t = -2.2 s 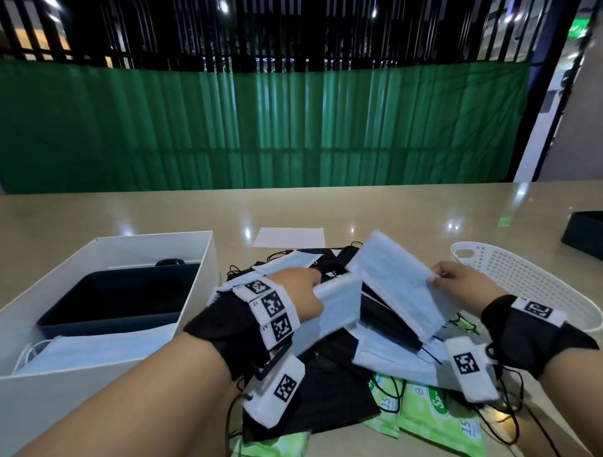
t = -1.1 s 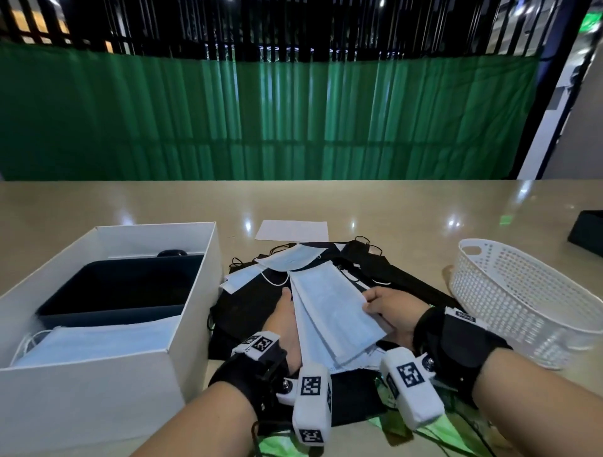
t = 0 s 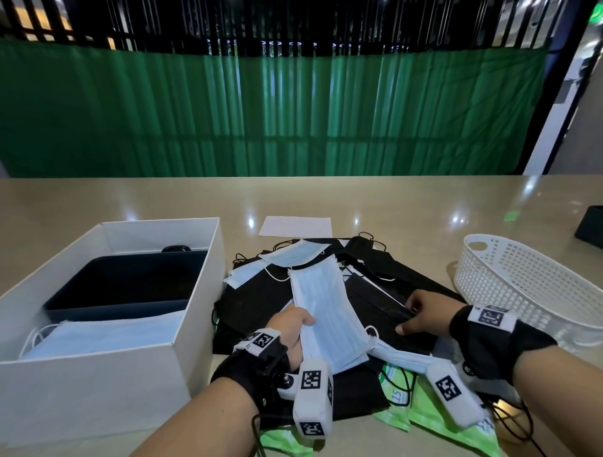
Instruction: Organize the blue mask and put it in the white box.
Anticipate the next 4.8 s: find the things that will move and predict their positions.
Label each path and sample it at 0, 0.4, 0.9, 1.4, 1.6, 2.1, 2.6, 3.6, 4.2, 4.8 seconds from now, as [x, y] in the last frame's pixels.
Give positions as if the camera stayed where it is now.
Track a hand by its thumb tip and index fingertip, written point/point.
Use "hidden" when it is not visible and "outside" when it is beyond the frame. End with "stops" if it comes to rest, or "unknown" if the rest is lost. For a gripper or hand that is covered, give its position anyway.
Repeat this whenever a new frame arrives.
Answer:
stack of blue masks: [328, 314] [327, 313] [328, 314] [329, 315] [329, 315] [328, 315] [330, 315] [335, 321] [334, 322] [323, 332]
blue mask: [405, 357] [405, 357] [405, 357] [405, 357] [427, 350] [429, 344] [427, 338] hidden hidden hidden
blue mask: hidden hidden [369, 302] [369, 302] [369, 302] [369, 302] [369, 302] [369, 302] [386, 298] [360, 298]
black mask: [386, 316] [385, 311] [422, 241] [414, 284] stops
left hand: [313, 325]/[321, 306] [313, 326]/[321, 307] [314, 325]/[321, 304] [314, 325]/[321, 304] [314, 324]/[321, 302] [314, 324]/[320, 304] [313, 325]/[320, 302] [318, 315]/[324, 299] [317, 315]/[324, 300] [309, 301]/[325, 307]
right hand: [393, 331]/[406, 309] [398, 324]/[412, 313] [437, 247]/[441, 251] [425, 324]/[431, 312] [429, 340]/[434, 319] [428, 333]/[440, 336] [423, 324]/[422, 327] [371, 286]/[374, 295] [392, 290]/[398, 287] [373, 279]/[369, 269]

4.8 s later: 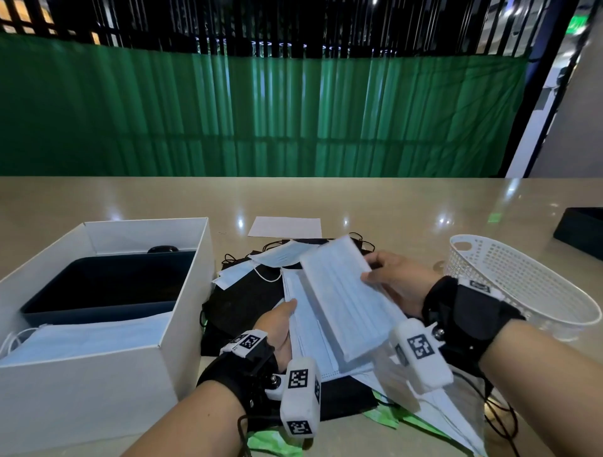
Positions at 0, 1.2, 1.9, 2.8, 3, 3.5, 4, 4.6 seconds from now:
stack of blue masks: [313, 332] [327, 323] [326, 323] [332, 325] [326, 325] [326, 326] [320, 333] [318, 333]
blue mask: [424, 398] [415, 387] [413, 338] [352, 326] [337, 327] hidden hidden hidden
blue mask: [283, 253] [283, 253] [283, 253] [283, 253] [283, 253] [283, 253] [270, 257] [268, 257]
left hand: [299, 301]/[315, 307] [311, 319]/[316, 301] [308, 314]/[314, 302] [308, 299]/[322, 310] [317, 306]/[327, 306] [310, 319]/[316, 302] stops
right hand: [362, 279]/[358, 268] [399, 359]/[402, 350] [412, 316]/[419, 310] [373, 327]/[354, 334] [356, 333]/[338, 341] [332, 254]/[325, 256] [282, 267]/[276, 246] [276, 263]/[281, 264]

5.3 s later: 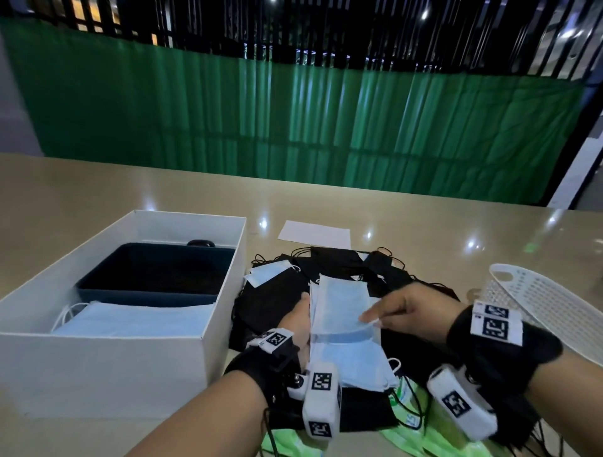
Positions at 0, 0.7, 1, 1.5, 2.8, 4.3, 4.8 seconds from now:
stack of blue masks: [345, 335] [390, 279] [377, 311] [371, 309] [361, 262] [112, 312] [121, 318]
left hand: [313, 290]/[324, 321] [374, 275]/[374, 248] [394, 317]/[389, 279] [380, 320]/[382, 292] [339, 249]/[340, 240] [51, 317]/[84, 296] [94, 302]/[98, 311]
right hand: [373, 324]/[357, 321] [400, 281]/[381, 259] [375, 305]/[367, 274] [374, 312]/[371, 275] [391, 278]/[394, 271] [176, 299]/[149, 286] [134, 334]/[125, 263]

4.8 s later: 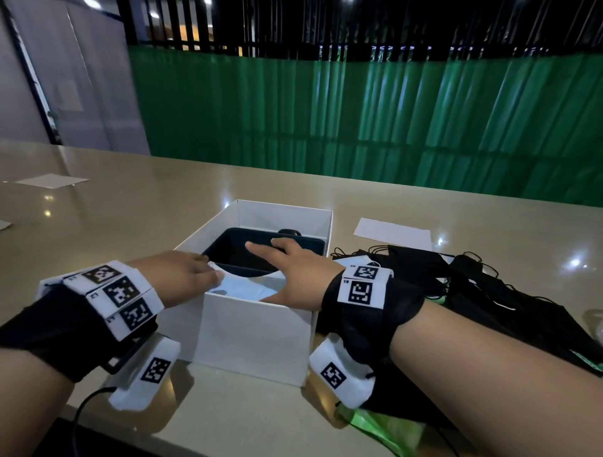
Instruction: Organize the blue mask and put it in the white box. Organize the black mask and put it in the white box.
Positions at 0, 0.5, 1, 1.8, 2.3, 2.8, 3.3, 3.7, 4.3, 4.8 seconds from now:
stack of blue masks: [242, 285] [243, 288] [276, 288] stops
stack of black masks: hidden hidden hidden [528, 349] [528, 349] [528, 349] [528, 349] [542, 333] [517, 326] [528, 327]
black mask: hidden hidden hidden [563, 322] [557, 326] [550, 330] [553, 327] [550, 327] [542, 336] [528, 343]
left hand: [222, 271]/[219, 279] [234, 267]/[215, 283] [365, 236]/[357, 235] [423, 347]/[397, 313] [425, 343]/[404, 312] [470, 383]/[458, 335] [444, 331]/[430, 320] [441, 313]/[443, 305] [409, 278]/[422, 262] [424, 263]/[414, 248]
right hand: [252, 301]/[244, 241] [256, 297]/[249, 276] [384, 276]/[371, 253] [521, 349]/[531, 325] [534, 302]/[533, 308] [535, 325]/[531, 329] [546, 339]/[551, 351] [548, 339]/[549, 348] [547, 337]/[559, 345] [544, 350]/[573, 358]

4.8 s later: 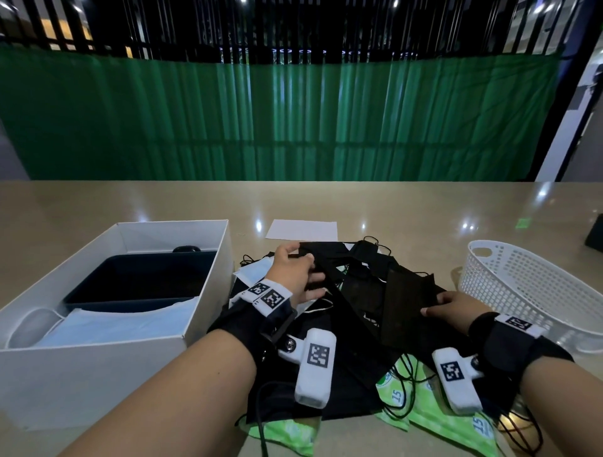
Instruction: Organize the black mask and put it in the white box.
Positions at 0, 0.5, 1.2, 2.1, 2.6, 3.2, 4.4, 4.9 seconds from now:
stack of black masks: [347, 311] [340, 317] [340, 313] [337, 333] [330, 334] [335, 335] [321, 337] [334, 337]
black mask: [407, 309] [415, 275] [395, 286] [343, 330] hidden hidden hidden hidden
black mask: hidden hidden hidden hidden [440, 348] [446, 355] [357, 288] [341, 334]
left hand: [310, 259]/[302, 246] [317, 303]/[293, 298] [320, 288]/[317, 290] [312, 295]/[333, 306] [316, 324]/[324, 305] [319, 324]/[324, 306] [311, 310]/[322, 301] [315, 298]/[331, 308]
right hand: [419, 312]/[437, 314] [429, 265]/[428, 264] [403, 275]/[403, 273] [362, 321]/[355, 317] [422, 300]/[423, 303] [448, 344]/[462, 328] [369, 290]/[361, 277] [348, 334]/[344, 327]

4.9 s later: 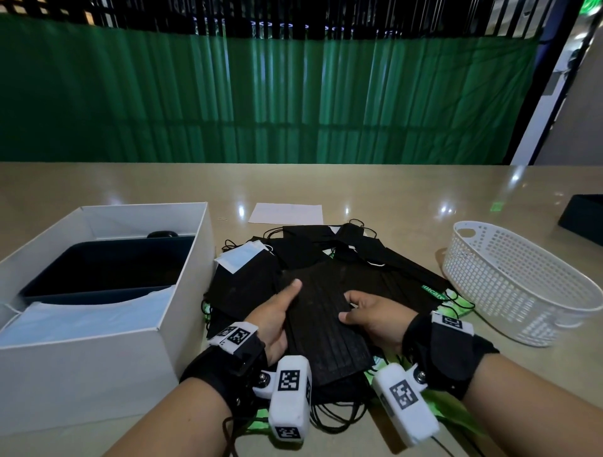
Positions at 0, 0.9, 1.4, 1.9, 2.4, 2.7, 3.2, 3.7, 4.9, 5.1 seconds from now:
stack of black masks: [325, 325] [326, 280] [298, 291] [302, 306] [309, 308] [308, 308] [311, 309] [310, 313] [318, 315] [319, 316]
black mask: [410, 273] [410, 273] [410, 273] [410, 273] [408, 264] [412, 270] [434, 256] [303, 277] hidden hidden
left hand: [301, 283]/[318, 293] [342, 287]/[344, 279] [295, 288]/[296, 280] [294, 304]/[300, 300] [295, 305]/[297, 298] [295, 303]/[298, 299] [296, 302]/[299, 298] [266, 268]/[302, 286] [297, 301]/[300, 297] [297, 301]/[299, 297]
right hand: [336, 318]/[331, 312] [349, 298]/[337, 286] [340, 329]/[344, 314] [408, 262]/[413, 262] [418, 268]/[419, 259] [413, 272]/[422, 273] [430, 238]/[438, 244] [332, 278]/[340, 280] [395, 293]/[423, 279] [397, 295]/[423, 286]

